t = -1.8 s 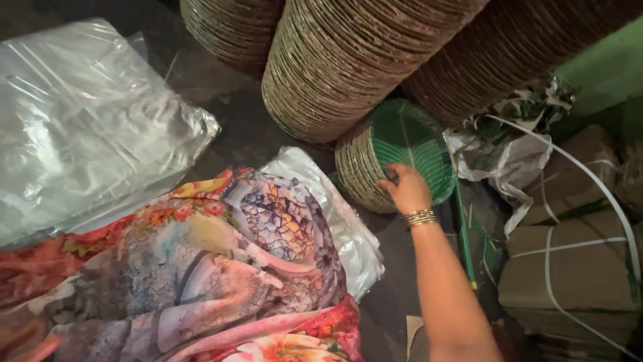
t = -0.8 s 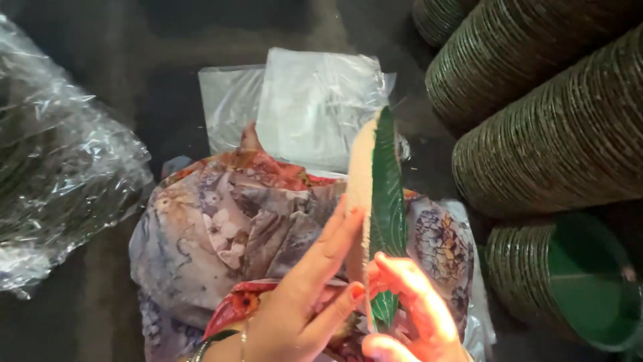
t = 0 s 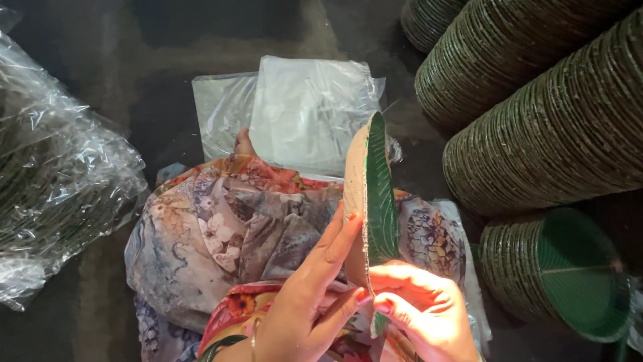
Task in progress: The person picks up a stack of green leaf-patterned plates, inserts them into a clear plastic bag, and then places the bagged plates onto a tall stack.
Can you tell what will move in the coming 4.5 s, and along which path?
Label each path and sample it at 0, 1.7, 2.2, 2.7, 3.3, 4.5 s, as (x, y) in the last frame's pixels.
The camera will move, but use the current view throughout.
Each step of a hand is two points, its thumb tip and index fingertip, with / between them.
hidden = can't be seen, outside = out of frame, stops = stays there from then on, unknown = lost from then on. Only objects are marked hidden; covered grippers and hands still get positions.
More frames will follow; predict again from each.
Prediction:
green leaf-patterned plates: (371, 216) (254, 223) hidden hidden (261, 224) (372, 234)
green leaf-patterned plates: hidden outside (482, 357) (482, 357) (482, 357) hidden
small batch of green plates: hidden (559, 261) (563, 249) (553, 246) (550, 232) hidden
left hand: (358, 292)/(355, 215) (207, 251)/(214, 233) unknown
right hand: (384, 304)/(376, 273) (466, 313)/(468, 297) (514, 262)/(532, 255) (509, 261)/(522, 253) (551, 253)/(570, 234) (407, 280)/(452, 272)

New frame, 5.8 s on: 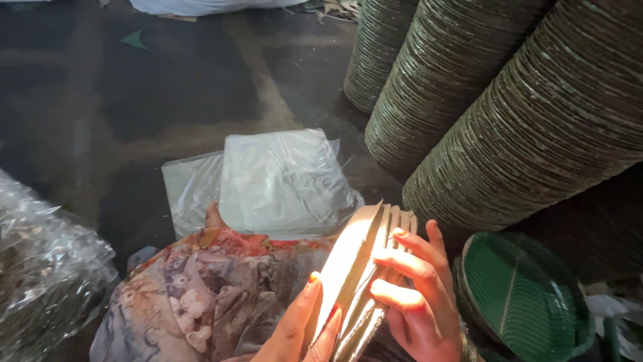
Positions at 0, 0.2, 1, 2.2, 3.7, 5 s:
green leaf-patterned plates: (364, 282) (344, 272) (170, 305) stops
clear plastic bag: (283, 183) (283, 183) (283, 183) (285, 170) (293, 142) (298, 167)
left hand: (322, 321)/(315, 290) (283, 331)/(285, 283) (264, 175)/(267, 154) (268, 185)/(271, 181) (319, 209)/(316, 156) (286, 181)/(287, 176)
right hand: (381, 288)/(376, 287) (353, 294)/(362, 280) (322, 215)/(327, 197) (331, 194)/(336, 176) (328, 200)/(322, 175) (319, 202)/(327, 179)

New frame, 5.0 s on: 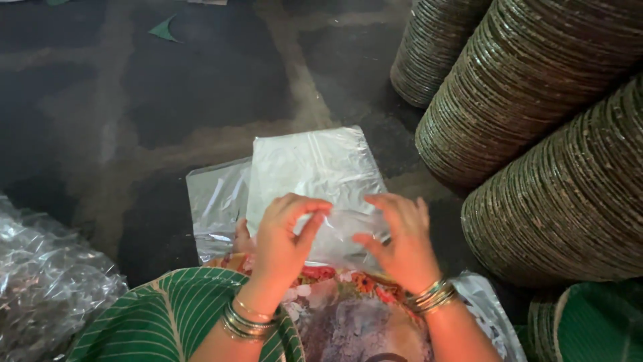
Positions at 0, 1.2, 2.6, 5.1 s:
green leaf-patterned plates: (183, 330) (183, 330) (183, 330) outside
clear plastic bag: (337, 221) (325, 236) (359, 217) outside
left hand: (320, 213)/(322, 206) (346, 237)/(332, 235) (286, 206)/(285, 196) unknown
right hand: (359, 233)/(369, 205) (350, 240)/(368, 204) (439, 198)/(447, 190) unknown

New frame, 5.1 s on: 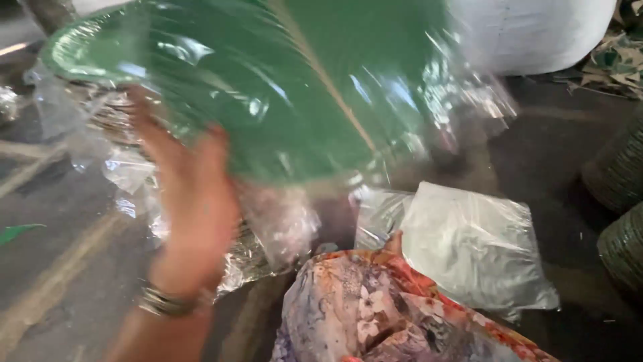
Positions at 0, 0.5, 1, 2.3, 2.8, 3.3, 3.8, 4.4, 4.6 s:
green leaf-patterned plates: hidden hidden outside (411, 340) (408, 342) (414, 346) (429, 358) outside outside
small batch of green plates: hidden hidden outside outside outside outside (567, 348) hidden hidden

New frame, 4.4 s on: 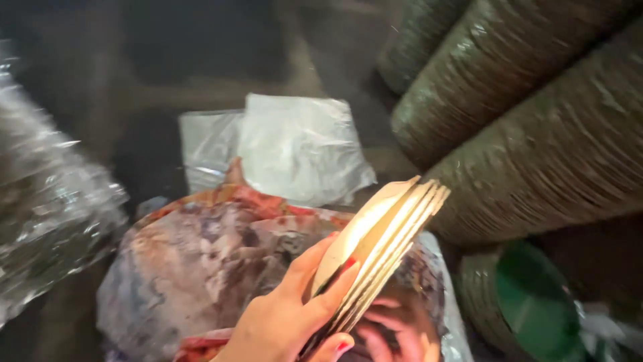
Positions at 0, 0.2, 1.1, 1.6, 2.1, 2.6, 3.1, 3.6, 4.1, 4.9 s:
green leaf-patterned plates: (374, 256) (382, 272) (392, 277) (382, 259) (225, 276) (173, 270) stops
clear plastic bag: (303, 149) (303, 149) (303, 149) (303, 149) (303, 149) (303, 149) (319, 148) (318, 144) (318, 149) (325, 139)
left hand: (339, 334)/(350, 271) (348, 329)/(368, 294) (351, 321)/(352, 280) (321, 312)/(344, 266) (112, 296)/(104, 250) (300, 147)/(301, 130) (292, 146)/(292, 136) (311, 154)/(314, 143) (315, 155)/(316, 146) (341, 171)/(338, 177)
right hand: (352, 334)/(361, 314) (393, 314)/(430, 310) (422, 293)/(430, 287) (402, 295)/(420, 285) (427, 297)/(446, 279) (306, 212)/(312, 195) (325, 203)/(334, 178) (354, 173)/(355, 179) (331, 192)/(333, 196) (354, 178)/(356, 184)

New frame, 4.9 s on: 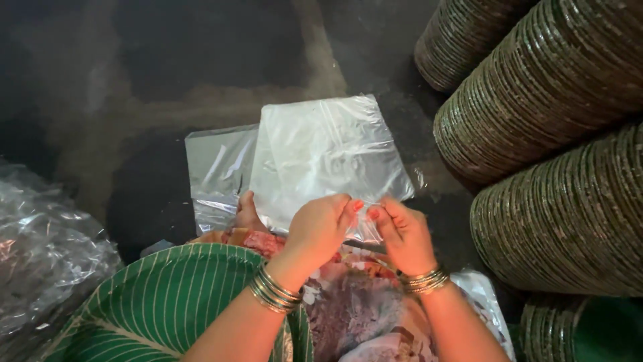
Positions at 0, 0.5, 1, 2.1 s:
clear plastic bag: (332, 176) (326, 196) (335, 197) (344, 209)
left hand: (356, 208)/(352, 214) (363, 223)/(343, 220) (353, 199)/(344, 195) (258, 175)/(279, 180)
right hand: (373, 214)/(375, 218) (374, 214)/(389, 196) (377, 221)/(375, 216) (421, 194)/(415, 178)

